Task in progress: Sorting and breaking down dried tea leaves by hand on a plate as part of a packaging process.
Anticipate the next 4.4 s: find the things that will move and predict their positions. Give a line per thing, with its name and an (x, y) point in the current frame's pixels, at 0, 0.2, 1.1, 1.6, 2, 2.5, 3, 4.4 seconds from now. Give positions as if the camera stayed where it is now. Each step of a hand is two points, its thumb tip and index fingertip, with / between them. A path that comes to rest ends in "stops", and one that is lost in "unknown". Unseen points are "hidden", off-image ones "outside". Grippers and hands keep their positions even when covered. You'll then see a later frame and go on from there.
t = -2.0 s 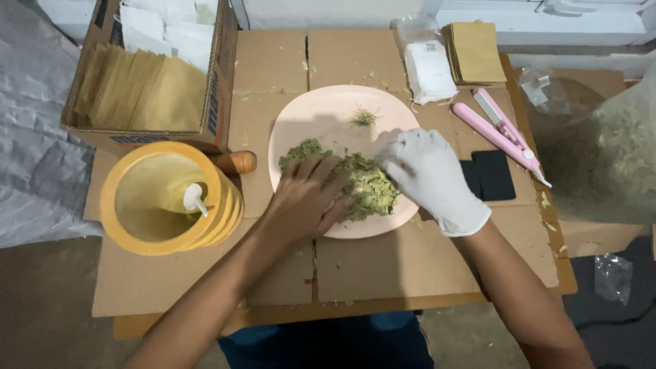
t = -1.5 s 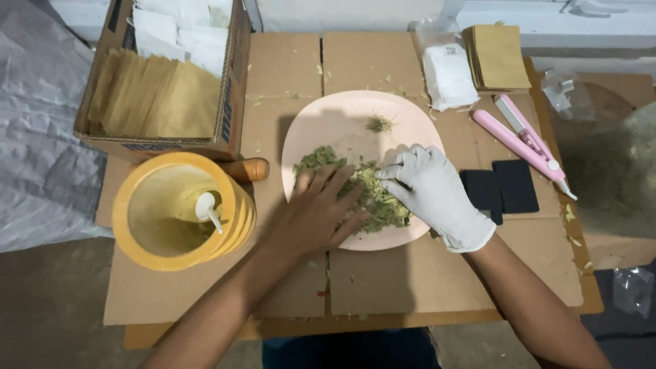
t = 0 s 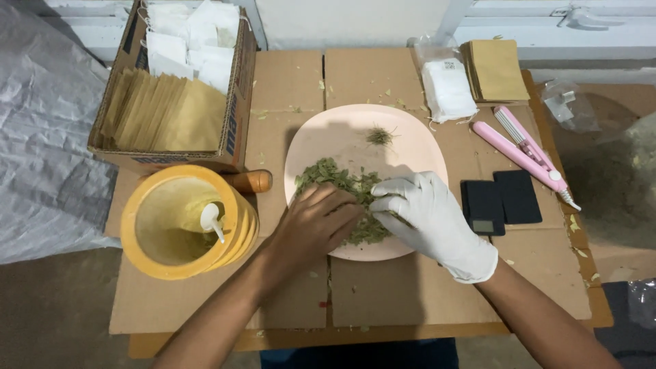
pile of dried green tea leaves: (354, 200) (355, 201) (366, 208) (350, 195) stops
left hand: (362, 216)/(358, 216) (359, 215)/(354, 215) (341, 210)/(353, 199) (370, 230)/(366, 234) (371, 232)/(362, 233) (368, 226)/(363, 234) (366, 219)/(364, 217) (364, 217)/(365, 216)
right hand: (381, 211)/(380, 207) (376, 205)/(381, 202) (391, 149)/(393, 138) (386, 209)/(389, 207) (376, 209)/(386, 209) (379, 212)/(387, 206) (381, 213)/(384, 209) (378, 212)/(377, 208)

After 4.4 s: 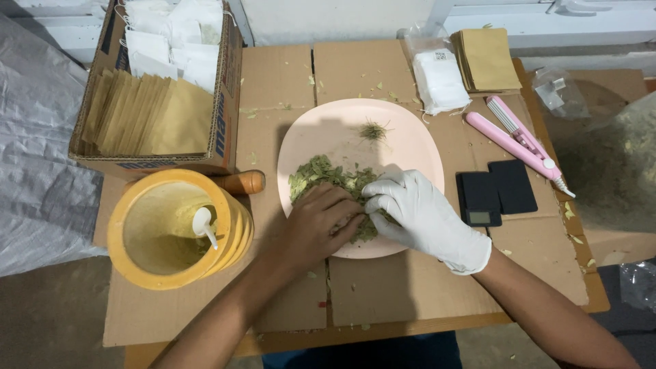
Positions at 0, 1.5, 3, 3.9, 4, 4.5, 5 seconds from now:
pile of dried green tea leaves: (348, 193) (352, 194) (350, 199) (352, 203) (356, 206) (359, 208) (364, 198)
left hand: (360, 214)/(362, 213) (362, 213)/(360, 216) (353, 200)/(347, 213) (342, 196)/(336, 197) (325, 187)/(332, 180) (328, 195)/(336, 187) (378, 241)/(377, 212)
right hand: (374, 209)/(373, 204) (381, 204)/(377, 192) (363, 210)/(365, 208) (371, 195)/(370, 190) (378, 177)/(380, 177) (383, 138)/(387, 128) (410, 194)/(411, 191)

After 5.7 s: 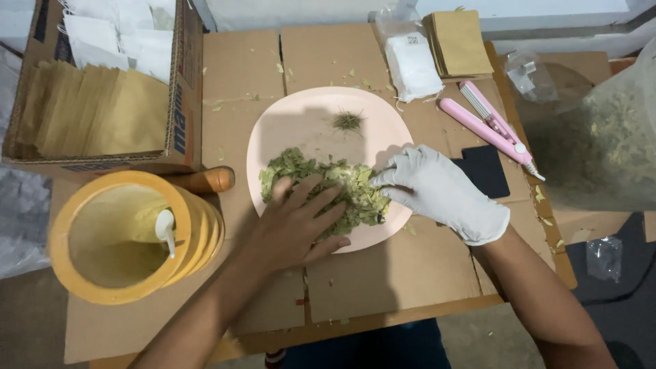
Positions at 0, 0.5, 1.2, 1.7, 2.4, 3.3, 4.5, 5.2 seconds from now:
pile of dried green tea leaves: (338, 191) (335, 190) (336, 190) (335, 190) (332, 188) (326, 187) (323, 187) (333, 196)
left hand: (348, 243)/(345, 204) (352, 242)/(345, 209) (348, 237)/(340, 207) (356, 243)/(354, 203) (359, 241)/(357, 194) (343, 209)/(344, 200) (342, 206)/(341, 206) (321, 199)/(317, 173)
right hand: (385, 196)/(386, 187) (378, 192)/(381, 185) (392, 184)/(391, 185) (386, 185)/(392, 191) (374, 193)/(379, 186) (356, 200)/(364, 194) (345, 206)/(346, 199) (352, 145)/(353, 144)

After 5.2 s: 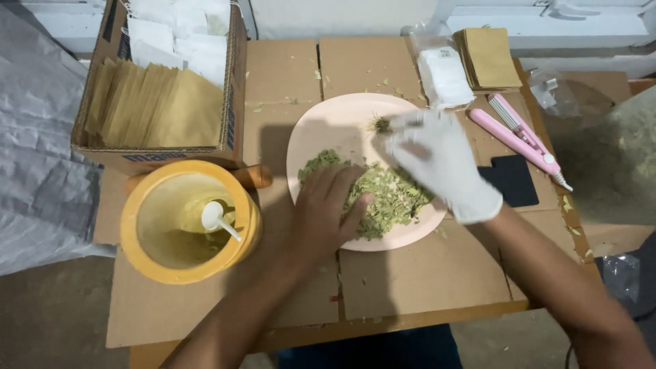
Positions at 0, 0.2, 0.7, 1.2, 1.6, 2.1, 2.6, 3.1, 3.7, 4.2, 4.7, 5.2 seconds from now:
pile of dried green tea leaves: (377, 196) (382, 196) (374, 198) (364, 196) (366, 198) (360, 195) stops
left hand: (370, 197)/(365, 172) (359, 192)/(354, 170) (324, 168)/(325, 162) (325, 188)/(331, 185) (337, 199)/(342, 192) (332, 196)/(330, 199) (334, 194)/(333, 197) (335, 194)/(334, 199) (337, 197)/(345, 188) (336, 202)/(341, 196) (337, 197)/(340, 195) (335, 194)/(340, 197)
right hand: (392, 148)/(394, 147) (392, 124)/(394, 119) (387, 145)/(393, 142) (376, 195)/(352, 194) (366, 191)/(348, 183) (369, 193)/(359, 197) (349, 208)/(355, 200) (353, 202)/(358, 196) (366, 198)/(362, 192) (369, 189)/(368, 186) (367, 192)/(361, 183) (374, 186)/(355, 198)

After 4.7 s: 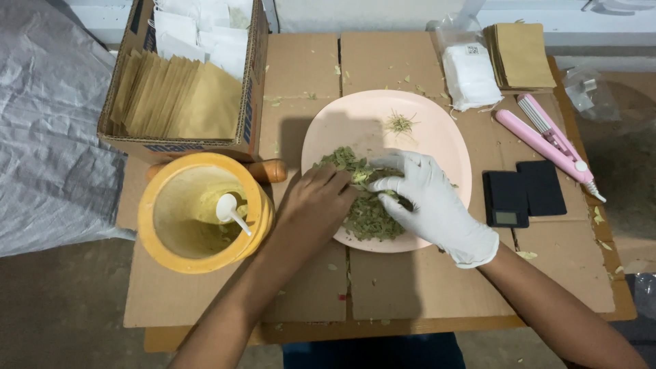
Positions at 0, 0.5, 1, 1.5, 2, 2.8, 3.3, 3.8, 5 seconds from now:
left hand: (347, 196)/(351, 195) (346, 194)/(350, 197) (347, 199)/(347, 204) (349, 200)/(345, 206) (349, 204)/(346, 208) (346, 202)/(348, 202) (359, 199)/(359, 203) (361, 194)/(360, 199) (362, 191)/(350, 188)
right hand: (378, 193)/(372, 184) (386, 188)/(365, 199) (376, 202)/(377, 199) (365, 199)/(367, 190) (366, 197)/(369, 194) (371, 198)/(374, 193) (374, 195)/(378, 192) (371, 202)/(375, 197) (394, 163)/(398, 165)

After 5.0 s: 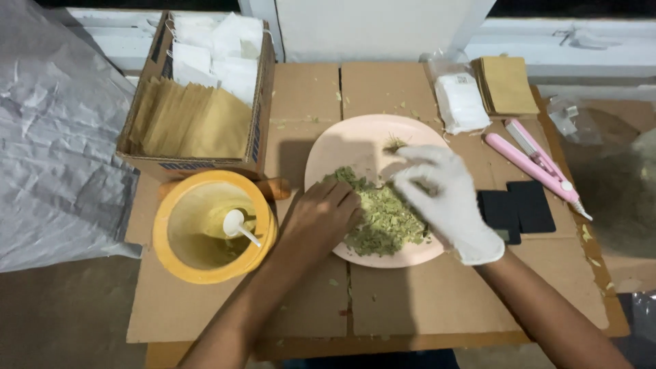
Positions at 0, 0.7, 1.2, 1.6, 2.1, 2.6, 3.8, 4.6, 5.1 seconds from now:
pile of dried green tea leaves: (381, 215) (381, 215) (369, 211) (368, 211) (373, 203) (370, 210) stops
left hand: (363, 208)/(351, 205) (342, 198)/(344, 200) (331, 200)/(335, 198) (347, 212)/(338, 196) (338, 196)/(338, 202) (336, 201)/(336, 205) (323, 205)/(331, 202) (357, 213)/(359, 209) (351, 211)/(353, 207)
right hand: (393, 181)/(396, 184) (411, 151)/(410, 141) (367, 208)/(368, 200) (372, 203)/(364, 200) (353, 246)/(353, 237) (381, 212)/(359, 212) (353, 221)/(354, 221) (370, 207)/(369, 205) (374, 210)/(372, 208)

